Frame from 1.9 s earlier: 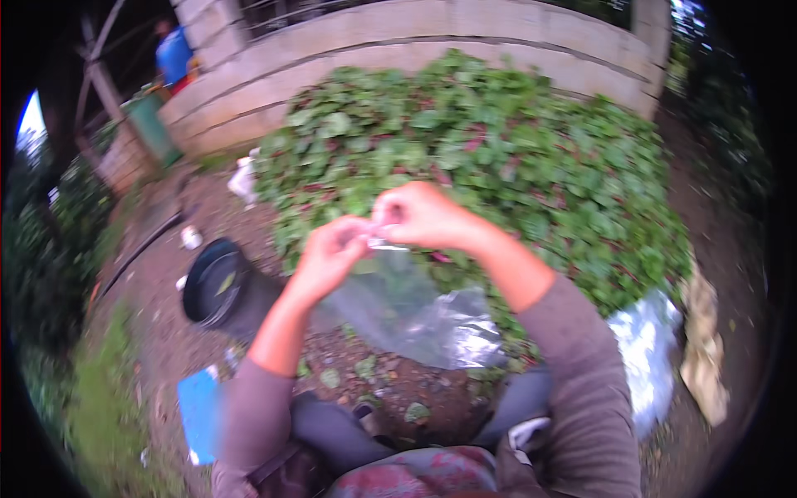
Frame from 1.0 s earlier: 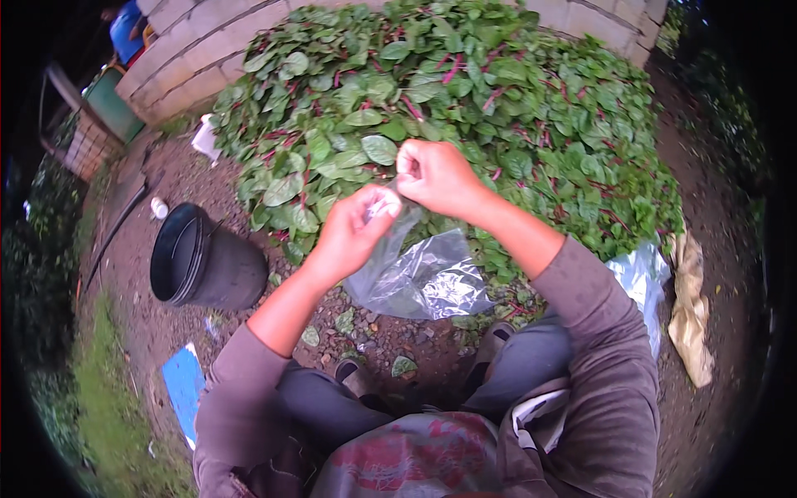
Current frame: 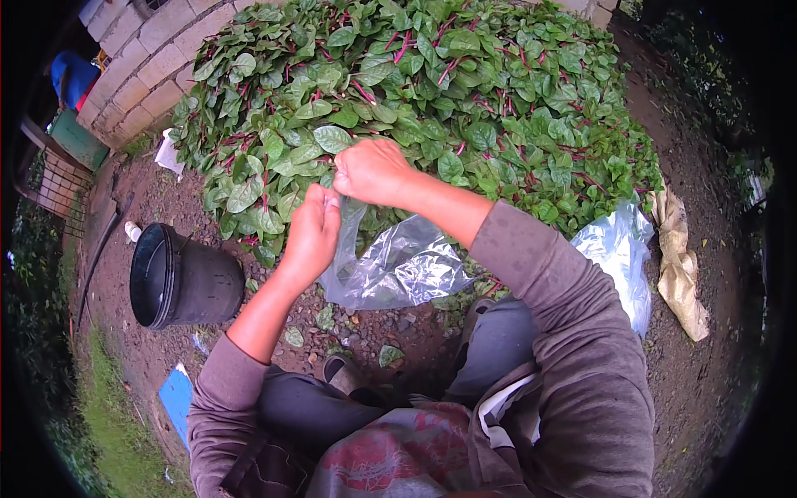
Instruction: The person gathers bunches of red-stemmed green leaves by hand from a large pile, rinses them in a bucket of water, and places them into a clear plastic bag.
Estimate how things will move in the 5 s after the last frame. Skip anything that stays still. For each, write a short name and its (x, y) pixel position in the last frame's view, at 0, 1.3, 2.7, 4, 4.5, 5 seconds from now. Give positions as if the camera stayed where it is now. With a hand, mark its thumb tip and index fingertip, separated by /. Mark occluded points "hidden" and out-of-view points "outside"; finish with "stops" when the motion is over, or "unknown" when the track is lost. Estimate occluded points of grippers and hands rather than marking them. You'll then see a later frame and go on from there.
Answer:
clear plastic bag: (392, 261) (336, 299) (340, 160) (315, 314) (333, 313) (342, 303)
left hand: (332, 201)/(329, 203) (342, 203)/(353, 204) (209, 137)/(229, 128) (305, 221)/(306, 221) (327, 229)/(329, 231) (343, 221)/(347, 224)
right hand: (344, 179)/(354, 176) (562, 136)/(567, 137) (368, 9)/(344, 10) (319, 212)/(319, 201) (334, 211)/(333, 199) (349, 175)/(353, 168)

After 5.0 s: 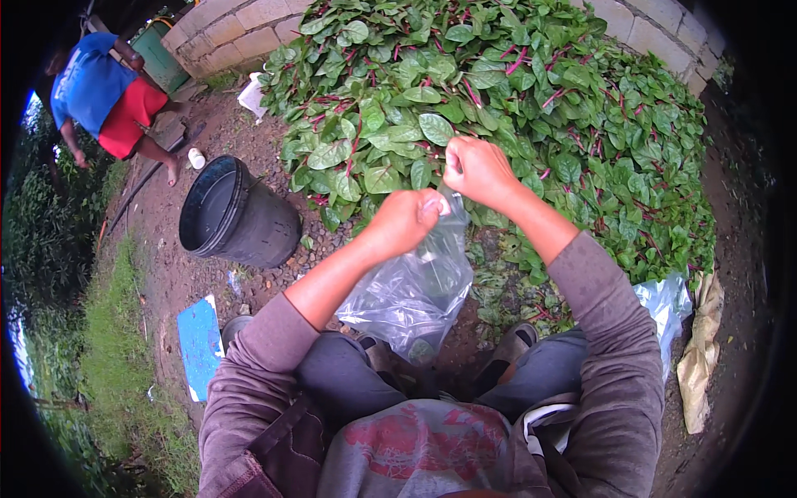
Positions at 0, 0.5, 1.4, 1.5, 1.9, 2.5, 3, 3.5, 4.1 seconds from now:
clear plastic bag: (411, 286) (405, 282) (412, 287) (410, 285) (407, 282) (390, 285) (447, 164) (380, 218) (432, 235)
left hand: (439, 210)/(440, 214) (417, 206)/(412, 213) (435, 217)/(433, 223) (434, 217)/(432, 223) (428, 209)/(428, 207) (413, 213)/(416, 213) (172, 7)/outside (232, 204)/(223, 195) (408, 164)/(401, 159)
right hand: (453, 169)/(458, 163) (451, 160)/(441, 144) (443, 217)/(440, 201) (442, 217)/(440, 203) (440, 200)/(445, 192) (639, 255)/(642, 245) (615, 246)/(616, 217) (466, 237)/(449, 242) (490, 157)/(472, 180)

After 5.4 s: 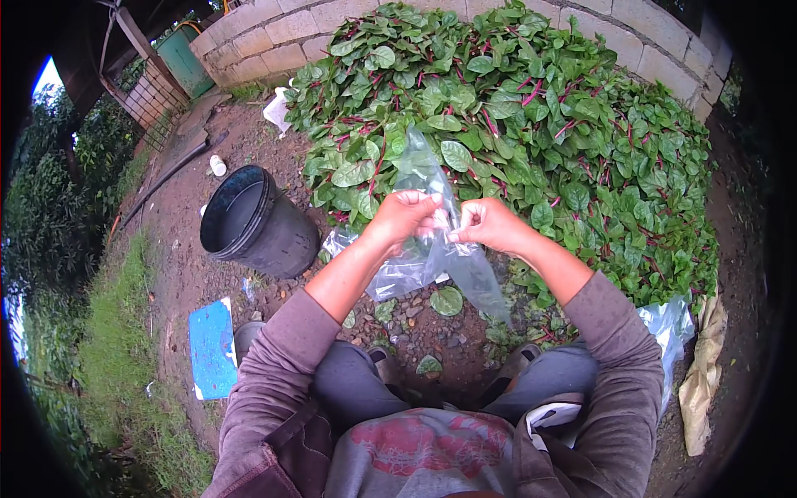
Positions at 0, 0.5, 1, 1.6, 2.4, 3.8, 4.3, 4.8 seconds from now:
clear plastic bag: (423, 249) (437, 243) (458, 261) (428, 250) (467, 230) (428, 242) (440, 228) (424, 212)
left hand: (436, 198)/(439, 208) (401, 168)/(407, 175) (385, 219)/(379, 219) (318, 210)/(323, 207) (330, 231)/(343, 225) (318, 225)/(337, 216) (359, 208)/(358, 202) (296, 193)/(291, 187)
right hand: (454, 234)/(466, 235) (518, 227)/(514, 190) (492, 200)/(481, 201) (498, 212)/(484, 210) (557, 169)/(550, 156) (556, 221)/(542, 206) (560, 212)/(557, 194) (549, 174)/(547, 161)

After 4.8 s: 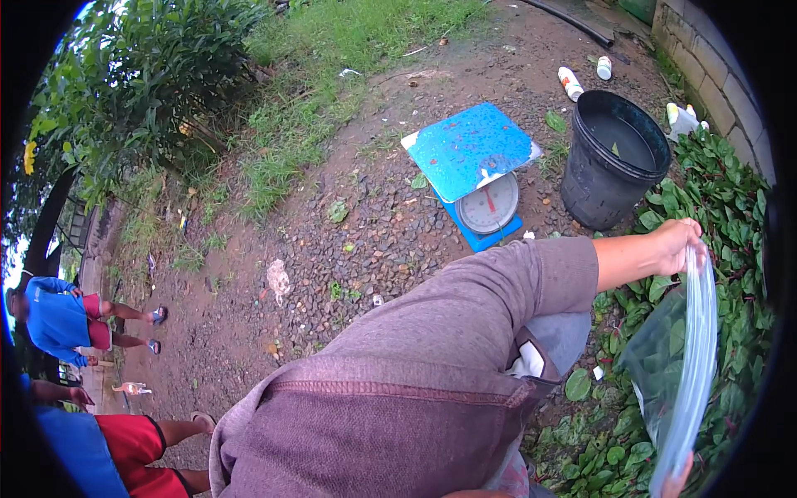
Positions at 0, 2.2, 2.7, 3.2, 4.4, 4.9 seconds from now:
clear plastic bag: (673, 367) (673, 376) (665, 388) (677, 362) (592, 350) (552, 347)
left hand: (696, 248)/(698, 238) (657, 278)/(654, 276) (653, 321)/(656, 330) (671, 296)/(688, 275) (586, 284)/(592, 281) (530, 301)/(545, 280)
right hand: (679, 460)/(687, 454) (681, 474)/(700, 454) (687, 474)/(702, 454) (681, 455)/(689, 451) (605, 416)/(618, 406) (578, 413)/(588, 400)

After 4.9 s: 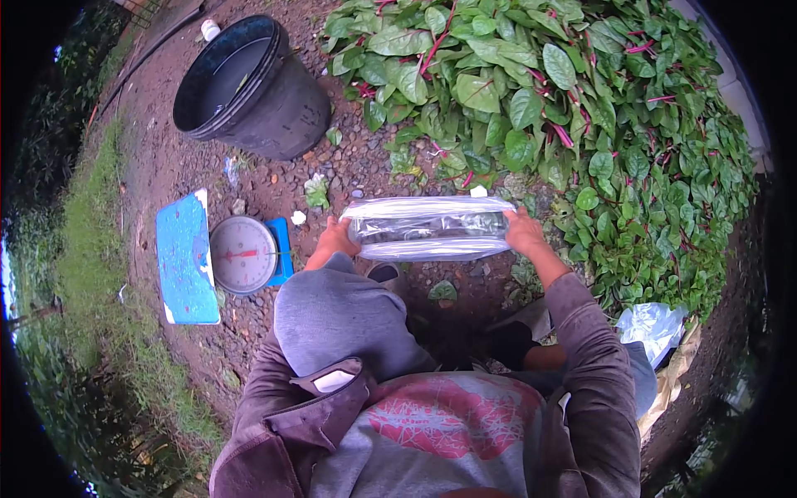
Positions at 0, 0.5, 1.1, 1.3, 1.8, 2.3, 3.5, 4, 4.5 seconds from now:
clear plastic bag: (427, 229) (411, 206) (415, 192) (417, 192) (403, 217) (393, 209) stops
bunch of red-stemmed green leaves: hidden hidden hidden hidden hidden (429, 30) (449, 24) (461, 25) (438, 51)
red-stemmed leafy sprig: hidden hidden hidden hidden hidden hidden (608, 33) outside hidden
left hand: (357, 248)/(346, 219) (331, 221)/(339, 213) (327, 235)/(325, 214) (327, 230)/(321, 208) (336, 232)/(334, 233) (409, 58)/(420, 75) (480, 45)/(479, 44) (497, 50)/(490, 48) (470, 60)/(470, 61)
right hand: (514, 233)/(505, 214) (489, 191)/(491, 190) (523, 180)/(511, 166) (516, 192)/(503, 185) (441, 135)/(438, 135) (420, 68)/(423, 69) (621, 39)/(617, 43) (571, 41)/(564, 41) (500, 28)/(497, 33)

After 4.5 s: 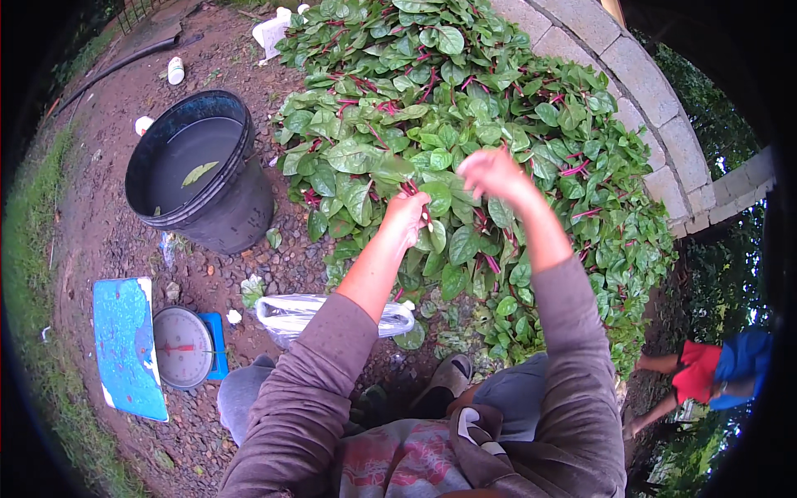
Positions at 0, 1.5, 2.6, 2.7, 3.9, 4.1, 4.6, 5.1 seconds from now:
bunch of red-stemmed green leaves: (401, 181) (428, 172) (441, 182) (444, 183) (440, 173) (438, 172) (422, 154) (425, 177)
red-stemmed leafy sprig: hidden (516, 145) (515, 163) (512, 166) hidden hidden hidden hidden
red-stemmed leafy sprig: hidden hidden hidden hidden (562, 134) (479, 159) hidden hidden
left hand: (428, 195)/(428, 195) (441, 178)/(439, 178) (463, 190)/(464, 190) (464, 190)/(465, 192) (474, 198)/(479, 195) (468, 187)/(472, 191) (451, 177)/(454, 179) (455, 189)/(459, 199)
right hand: (464, 171)/(460, 173) (525, 152)/(527, 155) (531, 191)/(525, 201) (518, 198)/(512, 210) (566, 151)/(562, 151) (489, 189)/(490, 191) (496, 160)/(507, 159) (535, 158)/(528, 173)

